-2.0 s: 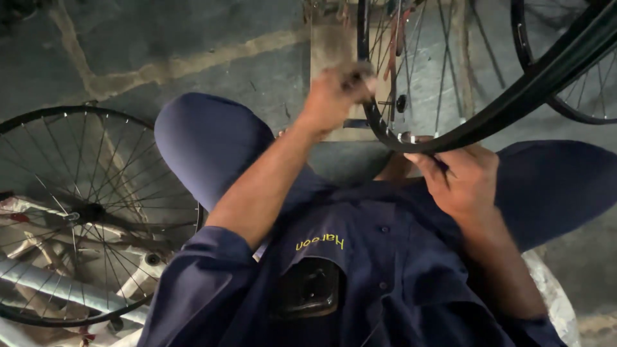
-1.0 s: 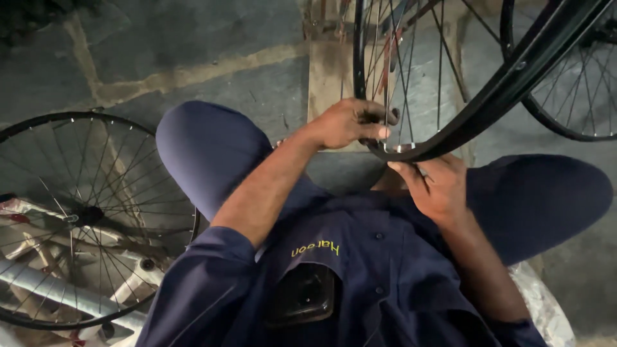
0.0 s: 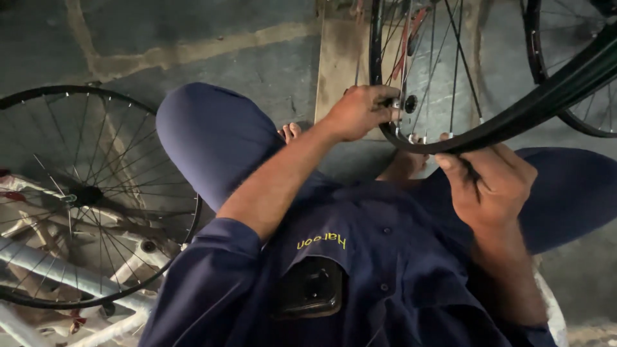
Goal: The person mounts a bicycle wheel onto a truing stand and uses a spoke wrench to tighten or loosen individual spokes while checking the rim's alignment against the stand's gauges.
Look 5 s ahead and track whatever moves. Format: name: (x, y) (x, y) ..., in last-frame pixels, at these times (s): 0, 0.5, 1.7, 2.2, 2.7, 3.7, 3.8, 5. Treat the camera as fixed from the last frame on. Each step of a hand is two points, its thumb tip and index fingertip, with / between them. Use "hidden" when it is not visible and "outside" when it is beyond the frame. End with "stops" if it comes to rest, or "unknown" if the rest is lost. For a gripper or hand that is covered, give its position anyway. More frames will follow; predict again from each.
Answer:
black spoked bicycle wheel: (470, 63) (479, 59) (469, 63) (490, 64) (469, 74) (467, 57) (465, 57) (469, 51)
round metal spoke wrench: (395, 106) (400, 115) (395, 97) (396, 96) (423, 89) (395, 96) (401, 99) (391, 95)
left hand: (398, 116)/(398, 95) (413, 122)/(401, 100) (395, 89)/(397, 73) (441, 165)/(430, 131) (374, 158)/(376, 141) (397, 68)/(393, 56) (396, 69)/(395, 59) (399, 70)/(401, 62)
right hand: (434, 149)/(447, 135) (414, 157)/(418, 144) (398, 117)/(390, 99) (398, 100)/(398, 88) (424, 88)/(442, 78) (400, 101)/(400, 85) (404, 104)/(406, 88) (399, 98)/(401, 91)

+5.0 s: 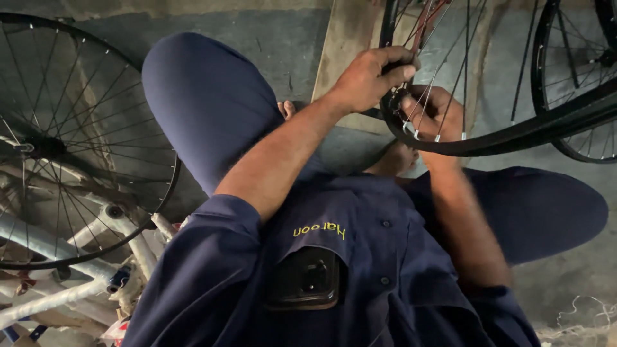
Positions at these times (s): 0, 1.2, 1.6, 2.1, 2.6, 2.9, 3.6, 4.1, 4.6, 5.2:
black spoked bicycle wheel: (484, 66) (484, 66) (497, 51) (494, 60) (488, 65) (490, 62) (494, 58) (493, 63) (491, 55) (489, 54)
round metal spoke wrench: (400, 94) (402, 94) (411, 99) (398, 109) (404, 97) (402, 99) (407, 99) (401, 106) (402, 103) (400, 109)
left hand: (412, 71)/(414, 62) (406, 86)/(415, 76) (411, 113)/(407, 95) (415, 80)/(395, 53) (418, 80)/(407, 37) (422, 82)/(410, 40) (428, 87)/(414, 49) (427, 90)/(416, 47) (433, 91)/(416, 54) (438, 88)/(419, 55)
right hand: (408, 100)/(410, 92) (408, 100)/(407, 93) (397, 131)/(402, 124) (412, 112)/(407, 98) (412, 92)/(409, 81) (408, 97)/(409, 85) (399, 97)/(406, 85) (389, 107)/(410, 91) (420, 93)/(413, 85) (399, 81)/(397, 76)

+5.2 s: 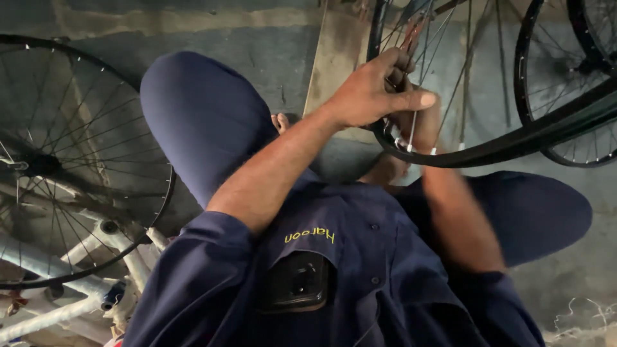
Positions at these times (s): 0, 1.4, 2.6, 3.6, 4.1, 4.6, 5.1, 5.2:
black spoked bicycle wheel: (474, 69) (474, 69) (472, 69) (437, 94) (476, 96) (446, 96) (473, 99) (486, 103)
round metal spoke wrench: (393, 120) (388, 103) (390, 107) (374, 107) (412, 89) (417, 100) stops
left hand: (427, 103)/(409, 70) (397, 82)/(399, 71) (397, 68)/(391, 12) (378, 68)/(377, 18) (419, 181)/(415, 155) (359, 155)/(368, 135) (413, 180)/(405, 148) (436, 182)/(427, 149)
right hand: (391, 93)/(390, 87) (381, 114)/(401, 103) (397, 109)/(396, 98) (362, 112)/(377, 103) (413, 84)/(409, 87) (416, 98)/(423, 87) (415, 103)/(420, 91) (414, 102)/(418, 91)

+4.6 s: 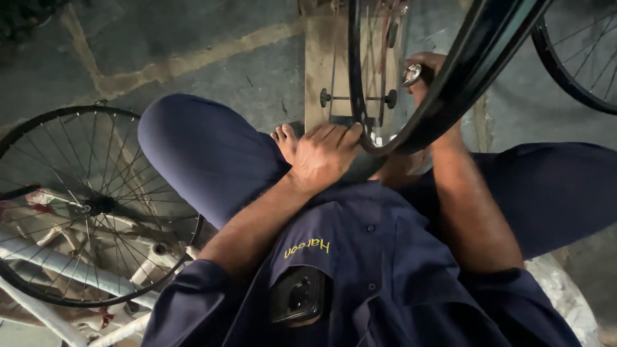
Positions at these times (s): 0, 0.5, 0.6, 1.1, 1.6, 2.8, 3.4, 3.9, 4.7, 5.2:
black spoked bicycle wheel: (434, 63) (432, 64) (433, 66) (424, 62) (419, 63) (424, 65) (431, 63) (452, 32) (468, 27) (475, 20)
round metal spoke wrench: (412, 74) (410, 74) (409, 76) hidden hidden hidden hidden (399, 80) (388, 75) (393, 76)
left hand: (357, 145)/(358, 125) (391, 162)/(371, 132) (404, 161)/(381, 129) (353, 138)/(352, 124) (357, 139)/(358, 121) (363, 145)/(363, 131) (365, 147)/(366, 130) (373, 51)/(353, 17) (388, 48)/(392, 32) (387, 86)/(399, 65)
right hand: (410, 73)/(415, 60) (408, 79)/(410, 65) (407, 78)/(411, 64) (433, 76)/(428, 73) (400, 85)/(391, 89) (414, 65)/(402, 83) (410, 88)/(409, 79) (406, 80)/(404, 61) (386, 82)/(391, 69) (405, 93)/(412, 70)

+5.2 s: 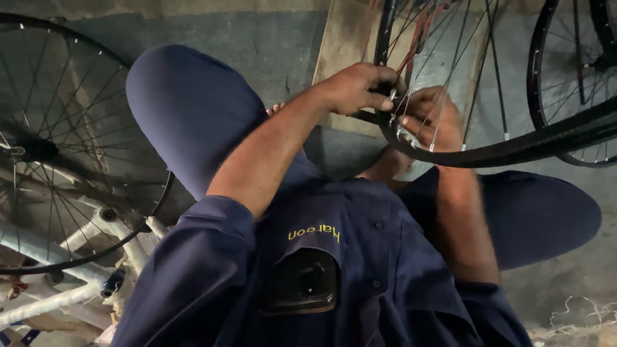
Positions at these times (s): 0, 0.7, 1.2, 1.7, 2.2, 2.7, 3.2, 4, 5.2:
black spoked bicycle wheel: (482, 72) (480, 71) (482, 73) (482, 75) (483, 78) (477, 74) (477, 72) (482, 80) (468, 101)
round metal spoke wrench: (396, 99) (407, 93) (397, 99) (399, 100) (398, 108) (401, 100) (387, 101) (392, 120) (404, 136)
left hand: (389, 107)/(403, 90) (414, 78)/(408, 37) (413, 78)/(406, 37) (415, 81)/(406, 40) (421, 87)/(410, 49) (413, 80)/(395, 20) (407, 79)/(391, 26) (417, 88)/(395, 28) (372, 153)/(376, 135)
right hand: (404, 118)/(415, 99) (403, 98)/(408, 79) (395, 110)/(399, 94) (385, 99)/(398, 81) (386, 121)/(391, 95) (409, 101)/(409, 85) (391, 104)/(387, 94) (384, 133)/(386, 110) (401, 114)/(395, 115)

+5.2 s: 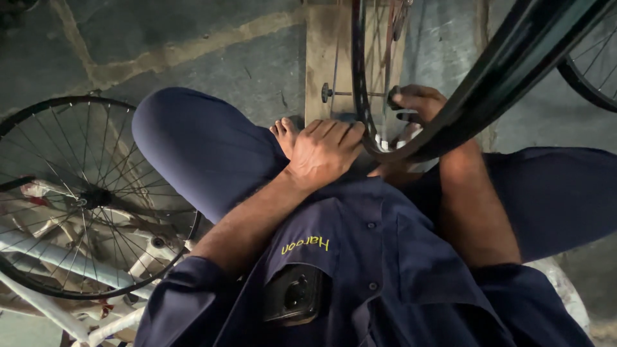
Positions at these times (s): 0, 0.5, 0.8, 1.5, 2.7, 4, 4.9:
black spoked bicycle wheel: (453, 67) (449, 66) (442, 57) (451, 44) (451, 39) (467, 40) (460, 38)
round metal spoke wrench: (409, 117) (412, 96) (414, 82) (381, 92) (380, 117) (380, 101) (384, 90)
left hand: (361, 144)/(360, 125) (360, 146)/(363, 128) (358, 100)/(354, 80) (380, 76)/(388, 64) (397, 136)/(399, 115) (386, 69)/(369, 54) (394, 69)/(374, 27)
right hand: (398, 95)/(397, 96) (407, 80)/(402, 90) (412, 86)/(417, 67) (381, 99)/(385, 83) (390, 156)/(396, 145) (385, 110)/(388, 92) (391, 91)/(386, 81)

